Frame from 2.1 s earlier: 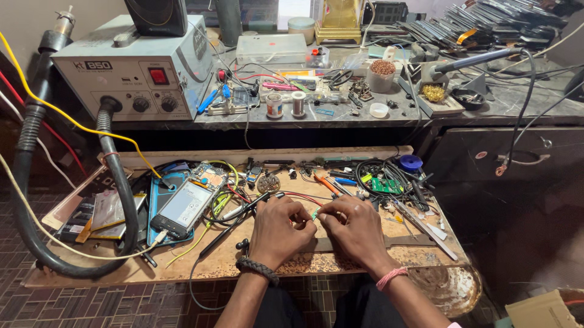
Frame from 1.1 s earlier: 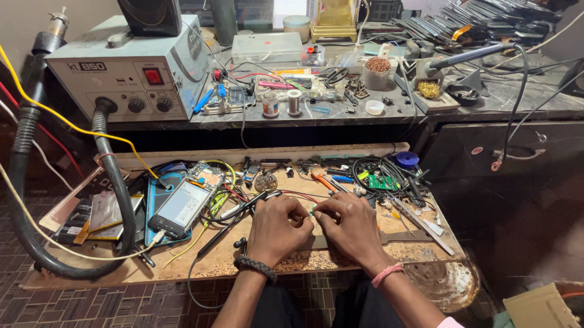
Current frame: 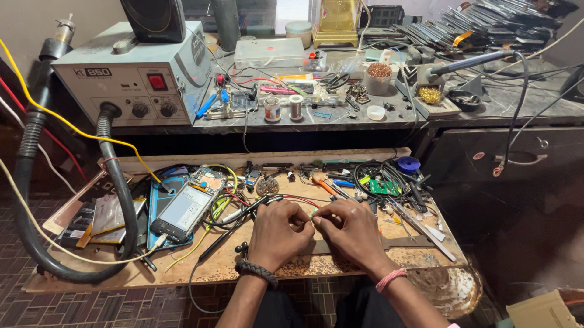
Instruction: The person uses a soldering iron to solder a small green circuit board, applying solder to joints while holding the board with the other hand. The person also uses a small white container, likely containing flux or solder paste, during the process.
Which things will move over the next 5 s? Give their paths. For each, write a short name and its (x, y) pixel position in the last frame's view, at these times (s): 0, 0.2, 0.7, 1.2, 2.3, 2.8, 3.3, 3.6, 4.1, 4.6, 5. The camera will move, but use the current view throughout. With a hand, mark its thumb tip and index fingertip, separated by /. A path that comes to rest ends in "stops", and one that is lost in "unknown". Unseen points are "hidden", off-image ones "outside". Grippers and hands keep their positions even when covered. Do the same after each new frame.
green circuit board: (383, 187) (383, 187) (383, 187) (383, 187) (383, 187) hidden hidden hidden hidden (354, 162) (308, 223)
tiny narrow green circuit strip: (312, 217) (312, 216) (312, 216) (312, 215) (312, 214) (317, 217) (314, 204) (309, 200) hidden hidden hidden
left hand: (309, 224)/(301, 228) (309, 223)/(302, 229) (309, 223)/(301, 230) (308, 222)/(301, 228) (311, 225)/(303, 221) (308, 222)/(305, 223) (304, 206)/(299, 209) (300, 196)/(299, 198) (290, 185)/(285, 169) (298, 202)/(302, 196) (290, 195)/(299, 191)
right hand: (318, 221)/(320, 219) (316, 218)/(319, 214) (317, 222)/(318, 219) (317, 217)/(319, 212) (332, 216)/(329, 215) (364, 190)/(359, 184) (379, 187)/(372, 181) (378, 192)/(374, 188) (384, 189)/(374, 176) (361, 161)/(365, 158) (321, 217)/(326, 216)

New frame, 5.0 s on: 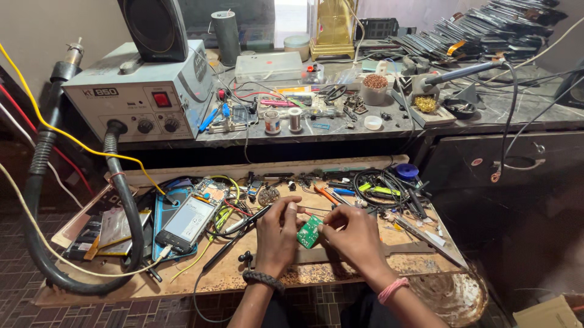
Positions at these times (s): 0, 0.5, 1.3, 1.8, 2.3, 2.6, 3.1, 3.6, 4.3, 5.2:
green circuit board: (309, 231) (314, 229) (313, 229) (313, 231) (312, 229) (306, 228) (304, 221) (309, 221) (308, 223) (309, 212)
blue-handled soldering iron: (463, 72) (463, 72) (450, 66) (463, 56) (481, 59) (414, 134) (387, 174) (361, 190) (373, 204) (366, 211)
left hand: (291, 205)/(300, 200) (305, 221)/(307, 214) (304, 222)/(307, 218) (302, 224)/(304, 220) (303, 224)/(305, 220) (314, 230)/(310, 222) (312, 223)/(308, 214) (297, 228)/(304, 212) (308, 229)/(305, 220) (309, 220)/(296, 209)
right hand: (322, 226)/(327, 224) (426, 128)/(462, 127) (463, 51)/(454, 50) (481, 35)/(469, 44) (540, 24)/(518, 39) (457, 99)/(461, 115) (430, 177)/(411, 179) (393, 191)/(370, 184) (377, 194)/(356, 188) (338, 206)/(333, 194)

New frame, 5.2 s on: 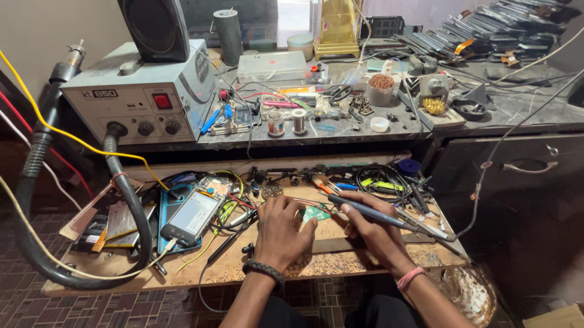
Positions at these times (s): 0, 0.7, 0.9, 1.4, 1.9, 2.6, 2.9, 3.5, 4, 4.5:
left hand: (314, 221)/(302, 210) (306, 225)/(302, 212) (307, 225)/(303, 210) (303, 223)/(302, 211) (304, 227)/(301, 213) stops
right hand: (344, 208)/(339, 196) (341, 211)/(336, 199) (340, 214)/(337, 208) (337, 213)/(337, 209) (343, 215)/(341, 216) (338, 216)/(335, 213) stops

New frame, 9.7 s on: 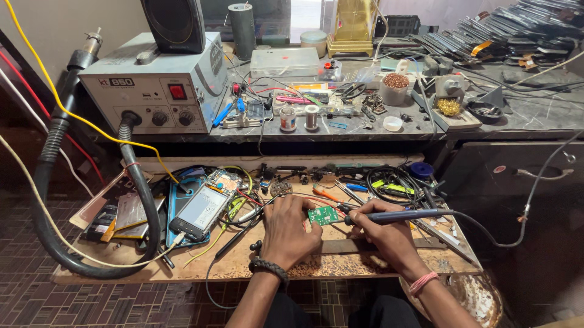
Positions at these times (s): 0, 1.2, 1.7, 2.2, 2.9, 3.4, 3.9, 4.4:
blue-handled soldering iron: (392, 216) (390, 217) (389, 219) (389, 221) (388, 223) stops
right hand: (352, 215)/(352, 220) (350, 217)/(350, 221) (348, 218)/(349, 222) (349, 221)/(348, 220) (347, 224)/(347, 222) stops

